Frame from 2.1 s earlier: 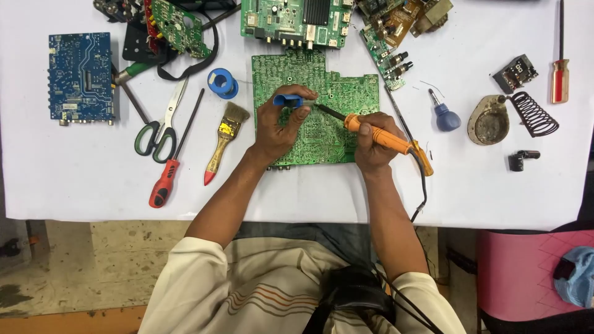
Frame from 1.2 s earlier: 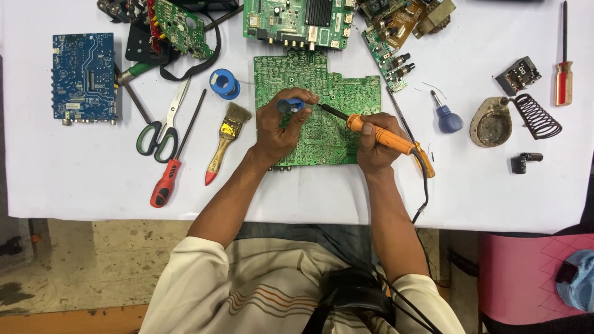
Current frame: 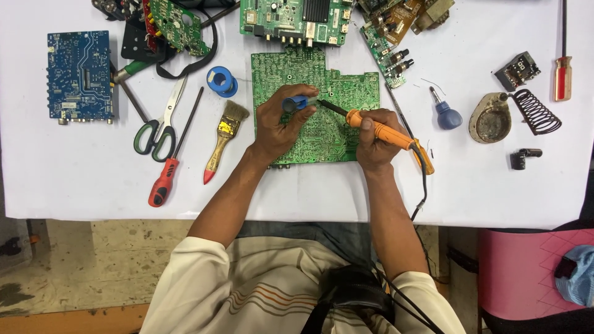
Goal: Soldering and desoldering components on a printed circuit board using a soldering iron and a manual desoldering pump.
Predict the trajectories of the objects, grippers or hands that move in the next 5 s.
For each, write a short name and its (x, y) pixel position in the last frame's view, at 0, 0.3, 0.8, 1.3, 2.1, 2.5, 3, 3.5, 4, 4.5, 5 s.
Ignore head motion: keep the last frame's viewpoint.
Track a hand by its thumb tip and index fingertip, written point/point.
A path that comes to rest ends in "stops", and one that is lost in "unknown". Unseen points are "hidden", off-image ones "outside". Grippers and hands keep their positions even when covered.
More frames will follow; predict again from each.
orange soldering iron: (371, 126) (371, 126) (388, 104) (382, 106) (346, 126) (389, 95) (375, 108) (376, 111) (375, 116) (374, 118) (373, 121)
blue desoldering pump: (296, 104) (298, 106) (303, 102) (326, 110) (326, 113) (291, 96) (305, 74) (299, 96) (285, 90) (289, 93) (289, 95)
left hand: (312, 105)/(312, 88) (313, 107)/(313, 91) (315, 111)/(317, 95) (337, 125)/(336, 108) (336, 146)/(322, 126) (296, 113)/(306, 107) (310, 89)/(310, 64) (313, 98)/(315, 82) (298, 97)/(303, 85) (304, 99)/(304, 83) (304, 101)/(303, 84)
right hand: (369, 119)/(363, 114) (368, 118)/(362, 112) (369, 140)/(382, 114) (349, 145)/(361, 123) (318, 154)/(326, 133) (395, 130)/(396, 88) (386, 115)/(373, 93) (383, 116)/(368, 97) (383, 118)/(367, 102) (380, 115)/(366, 104) (379, 120)/(364, 110)

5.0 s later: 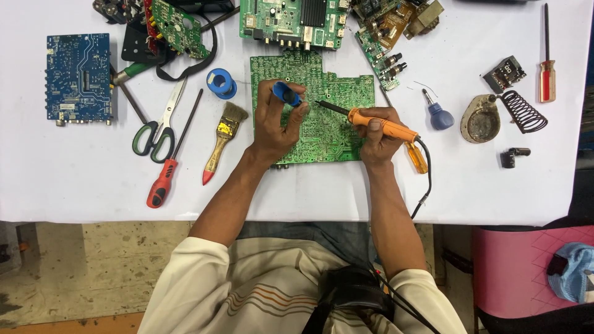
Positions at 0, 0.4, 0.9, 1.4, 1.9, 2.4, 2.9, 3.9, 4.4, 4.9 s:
blue desoldering pump: (289, 96) (289, 96) (293, 97) (291, 98) (303, 103) stops
left hand: (303, 102)/(302, 85) (306, 99)/(301, 82) (307, 102)/(305, 83) (306, 104)/(304, 87) (313, 108)/(315, 91) stops

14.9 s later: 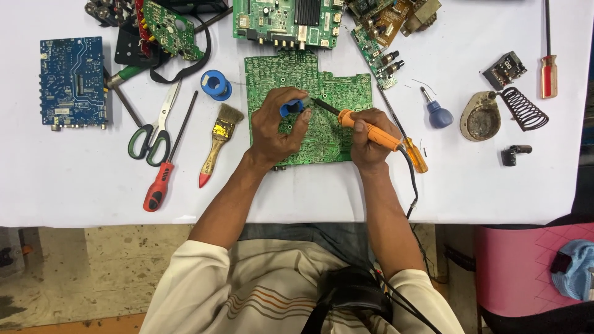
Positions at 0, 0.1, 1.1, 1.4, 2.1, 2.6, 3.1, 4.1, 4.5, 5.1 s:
right hand: (360, 121)/(353, 118) (362, 121)/(353, 119) (361, 118)/(354, 113) (362, 118)/(354, 113) (366, 114)/(358, 111) (365, 115)/(357, 112) (374, 119)/(361, 120) stops

